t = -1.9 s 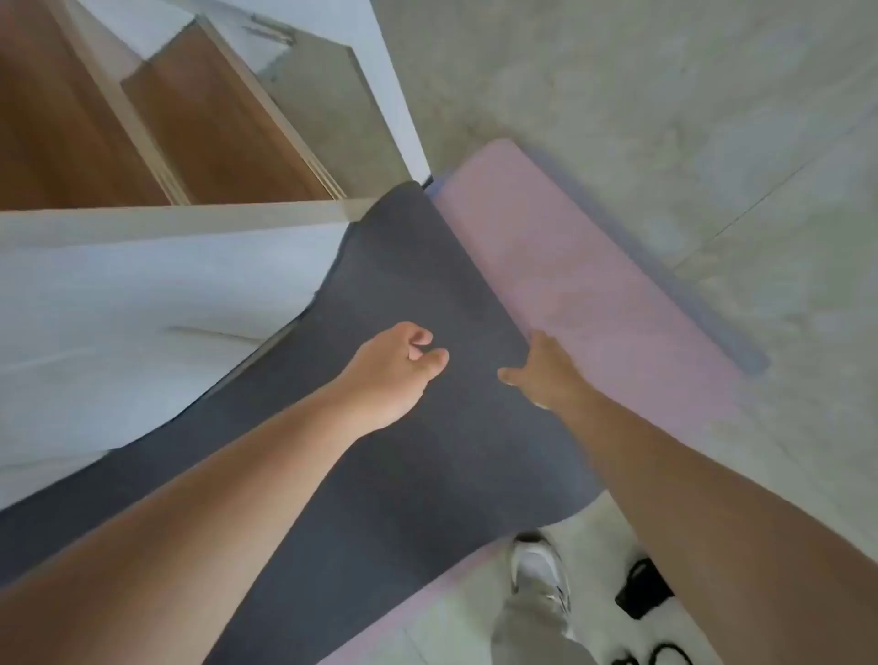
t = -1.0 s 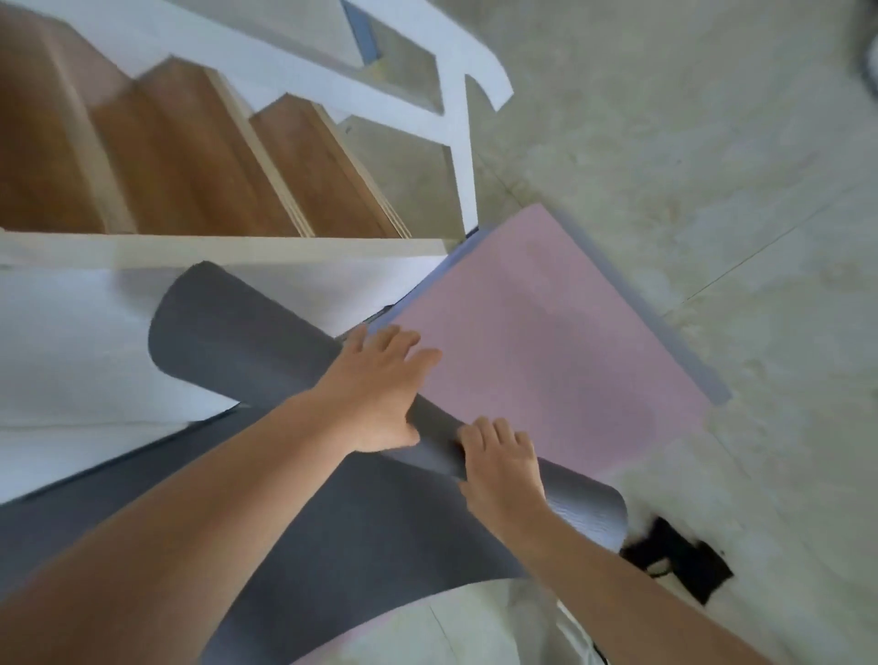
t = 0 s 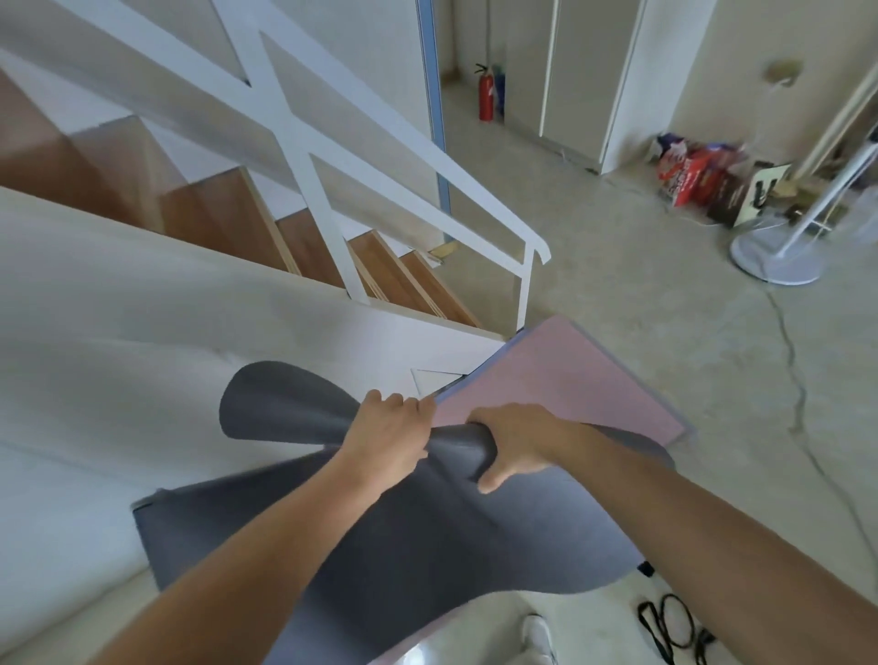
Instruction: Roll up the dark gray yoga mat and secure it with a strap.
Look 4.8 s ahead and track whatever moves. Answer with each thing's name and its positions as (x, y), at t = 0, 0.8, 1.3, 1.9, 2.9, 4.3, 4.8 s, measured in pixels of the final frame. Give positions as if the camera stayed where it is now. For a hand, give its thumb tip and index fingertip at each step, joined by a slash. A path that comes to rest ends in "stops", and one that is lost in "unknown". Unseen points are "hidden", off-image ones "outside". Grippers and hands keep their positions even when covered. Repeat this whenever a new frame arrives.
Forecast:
dark gray yoga mat with green underside: (405, 521) (500, 423) (500, 263) (421, 624) outside outside outside
left hand: (428, 444)/(417, 410) (458, 299)/(463, 273) (443, 129)/(421, 93) outside outside outside outside
right hand: (479, 490)/(468, 435) (526, 309)/(515, 244) (543, 156)/(559, 75) outside/(544, 635) outside outside outside

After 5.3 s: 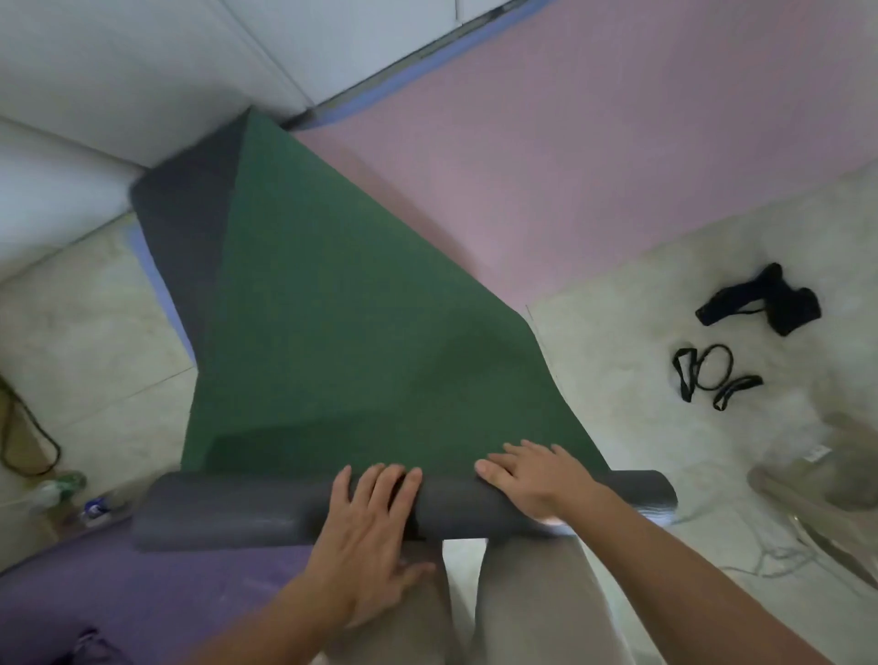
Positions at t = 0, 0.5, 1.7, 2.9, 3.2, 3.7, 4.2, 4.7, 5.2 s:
dark gray yoga mat with green underside: (405, 446) (402, 418) outside (381, 513) (392, 478) (383, 442) outside hidden hidden
left hand: (437, 565)/(411, 486) (429, 514)/(421, 449) unknown
right hand: (479, 462)/(490, 450) (525, 501)/(505, 453) outside/(557, 632) (452, 469)/(451, 459) (432, 400)/(458, 380) (447, 463)/(430, 395) unknown

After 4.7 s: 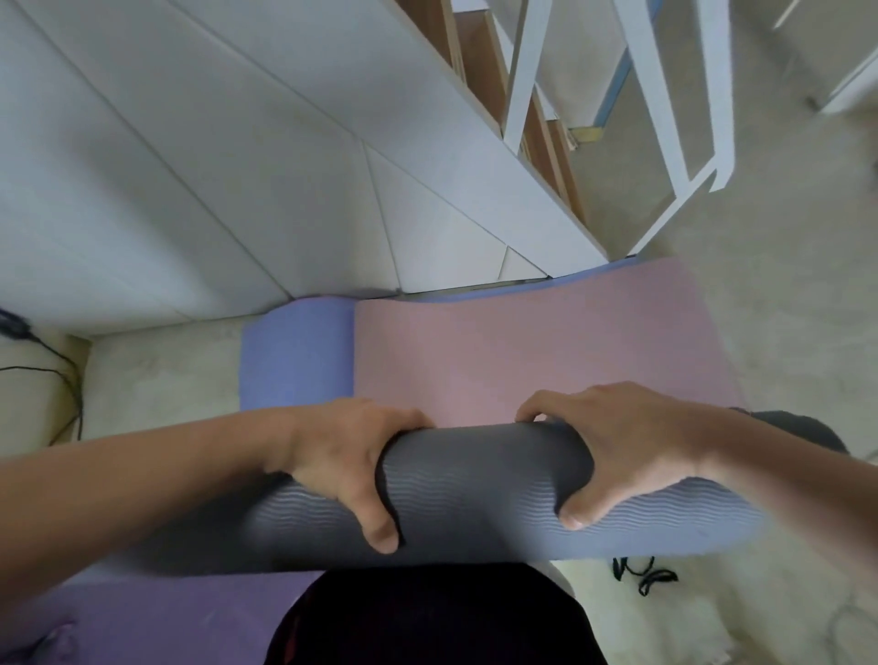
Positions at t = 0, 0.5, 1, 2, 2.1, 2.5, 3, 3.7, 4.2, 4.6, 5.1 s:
dark gray yoga mat with green underside: (466, 494) (460, 526) (446, 561) (411, 534) (414, 527) (415, 511) (419, 489) (425, 422) (443, 265) (408, 239) (370, 99)
left hand: (393, 544)/(443, 443) (391, 565)/(436, 509) (437, 512)/(414, 545) (409, 480)/(395, 487) (402, 497)/(391, 496) (415, 477)/(402, 498) (396, 512)/(403, 469) (417, 408)/(408, 361) (438, 246)/(429, 251) (417, 256)/(396, 245) (344, 131)/(353, 131)
right hand: (565, 521)/(519, 433) (485, 514)/(498, 474) (459, 505)/(490, 521) (419, 499)/(429, 519) (423, 490)/(437, 520) (411, 505)/(432, 483) (421, 457)/(446, 474) (450, 433)/(449, 395) (467, 321)/(478, 277) (434, 311)/(447, 211) (380, 179)/(407, 91)

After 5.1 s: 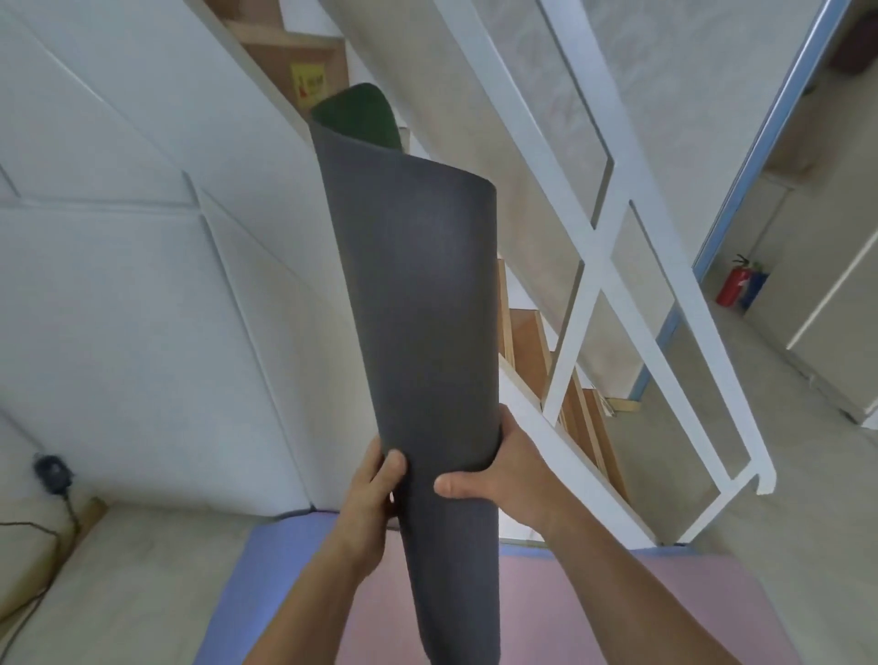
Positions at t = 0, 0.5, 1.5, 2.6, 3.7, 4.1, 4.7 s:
dark gray yoga mat with green underside: (436, 418) (456, 396) (467, 567) (467, 587) (472, 607) (466, 605) (466, 593)
left hand: (412, 450)/(418, 428) (475, 490)/(425, 411) (468, 622)/(452, 559) (460, 555)/(462, 540) (470, 569)/(467, 580) (447, 562)/(459, 580) (449, 538)/(450, 554)
right hand: (430, 485)/(464, 409) (419, 424)/(505, 347) (515, 520)/(492, 539) (485, 551)/(488, 557) (481, 561)/(501, 557) (442, 581)/(457, 556) (431, 617)/(450, 554)

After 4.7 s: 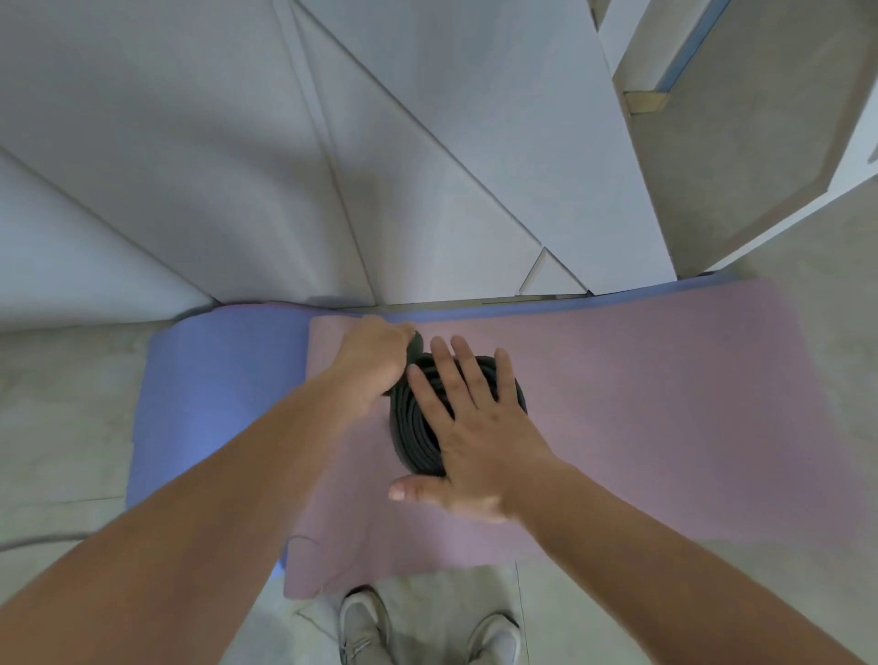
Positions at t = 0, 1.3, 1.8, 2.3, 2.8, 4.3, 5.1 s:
dark gray yoga mat with green underside: (453, 418) (467, 448) (631, 482) (551, 454) (538, 450) (649, 482) (672, 497)
left hand: (409, 327)/(416, 353) (445, 424)/(473, 389) (564, 469)/(575, 416) (439, 432)/(467, 430) (513, 417)/(508, 399) (625, 501)/(646, 459) (655, 513)/(682, 474)
right hand: (390, 481)/(414, 362) (497, 435)/(504, 392) (671, 537)/(695, 420) (578, 474)/(570, 420) (549, 464)/(546, 426) (668, 530)/(699, 483) (720, 633)/(720, 637)

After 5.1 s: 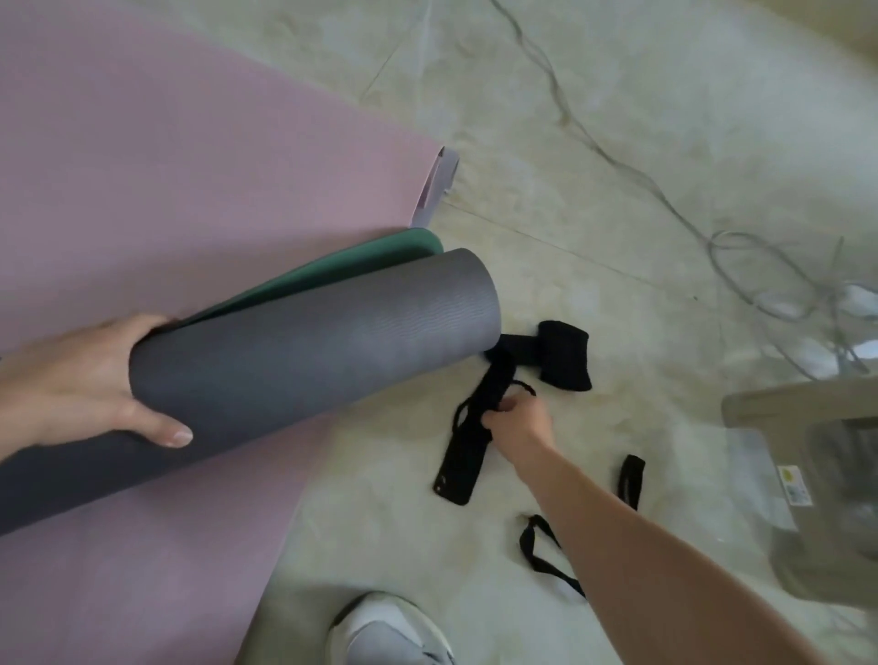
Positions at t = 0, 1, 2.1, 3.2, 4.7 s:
dark gray yoga mat with green underside: (206, 384) (208, 467) hidden hidden outside
wide black strap: (501, 377) (496, 465) outside outside outside
left hand: (189, 450)/(189, 333) (253, 509)/(189, 391) unknown
right hand: (486, 419)/(491, 423) (430, 500)/(437, 467) outside outside outside

